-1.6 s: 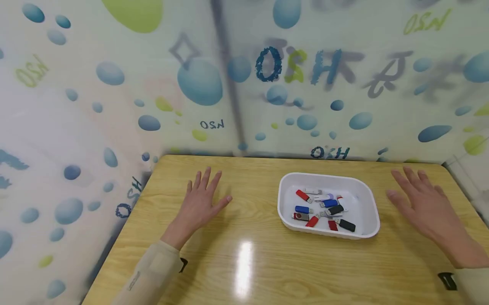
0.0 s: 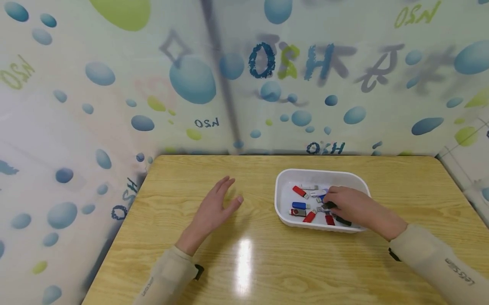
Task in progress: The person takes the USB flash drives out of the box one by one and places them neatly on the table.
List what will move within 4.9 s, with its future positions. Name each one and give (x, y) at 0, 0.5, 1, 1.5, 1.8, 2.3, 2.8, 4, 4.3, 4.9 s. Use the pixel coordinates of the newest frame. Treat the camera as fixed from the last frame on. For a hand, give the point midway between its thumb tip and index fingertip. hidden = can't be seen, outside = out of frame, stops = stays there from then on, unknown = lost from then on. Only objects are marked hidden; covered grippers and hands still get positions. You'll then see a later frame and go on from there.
white plastic box: (323, 200) (323, 200) (323, 200) (323, 200) (323, 200) (323, 200) (323, 200) (315, 192) stops
black USB flash drive: (329, 205) (331, 205) (338, 201) (345, 214) (336, 241) (331, 254) (329, 253) (331, 257) (331, 257) (331, 250)
left hand: (233, 188) (241, 190) (243, 190) (249, 191) (249, 192) (251, 193) (254, 194) (266, 191) stops
right hand: (323, 210) (324, 209) (329, 205) (336, 216) (326, 242) (322, 256) (324, 254) (356, 201) (355, 213) (326, 254)

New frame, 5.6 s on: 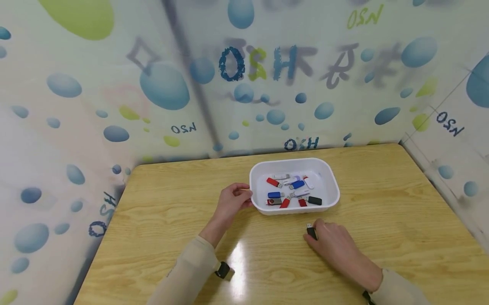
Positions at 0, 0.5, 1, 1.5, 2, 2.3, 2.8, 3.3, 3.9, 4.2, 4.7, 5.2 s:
white USB flash drive: (300, 192) (300, 192) (300, 192) (294, 192) (295, 193) (298, 188) (304, 181) (312, 183) (316, 195) (319, 207) (318, 223) (320, 231)
right hand: (307, 236) (311, 200) (295, 192) (294, 196) (294, 195) (298, 193) (302, 186) (308, 186) (315, 200) (317, 212) (315, 228) (317, 237)

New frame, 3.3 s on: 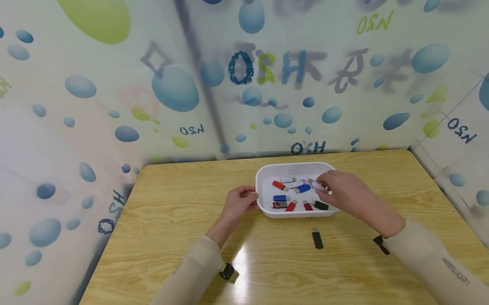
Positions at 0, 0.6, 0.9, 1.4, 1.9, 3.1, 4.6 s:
white USB flash drive: (319, 186) (324, 198) (326, 210) (325, 226) (326, 235) (327, 234) (327, 238)
left hand: (254, 192) (254, 193) (254, 192) (254, 193) (254, 193) (253, 192) (260, 183)
right hand: (314, 190) (321, 204) (323, 216) (321, 232) (323, 241) (323, 239) (358, 211)

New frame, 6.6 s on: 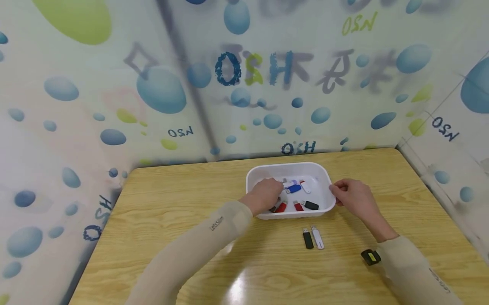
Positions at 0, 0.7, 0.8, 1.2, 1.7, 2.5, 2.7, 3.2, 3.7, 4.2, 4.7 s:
blue USB flash drive: hidden (276, 190) (276, 188) (278, 187) (287, 228) (293, 235) (293, 234) (297, 237) stops
left hand: (275, 196) (272, 192) (273, 191) (275, 193) (286, 229) (291, 237) (291, 236) (294, 238) (295, 241) (295, 242) (279, 219)

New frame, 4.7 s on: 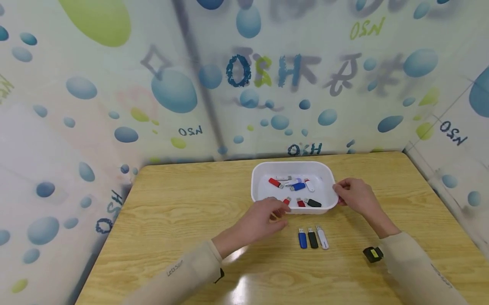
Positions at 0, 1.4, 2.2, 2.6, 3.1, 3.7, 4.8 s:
white USB drive with red band: (310, 186) (310, 186) (310, 186) (310, 186) (309, 184) (313, 173) (342, 210)
left hand: (285, 218) (249, 184) stops
right hand: (331, 188) (331, 187) (309, 181) (307, 185) (306, 186) (311, 180) (338, 215)

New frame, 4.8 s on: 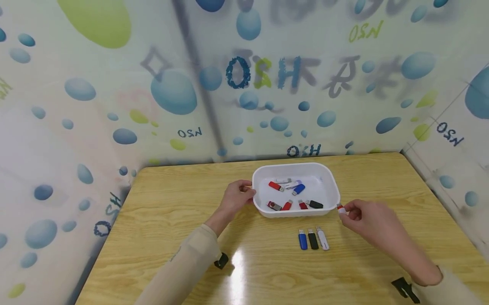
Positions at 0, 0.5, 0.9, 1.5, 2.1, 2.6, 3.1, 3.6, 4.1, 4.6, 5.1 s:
white USB drive with red band: (342, 210) (338, 229) (333, 234) (334, 237) stops
right hand: (338, 215) (333, 233) (330, 238) (330, 240) (331, 240) (333, 236) (326, 209) (308, 196) (302, 190) (304, 198) (306, 203)

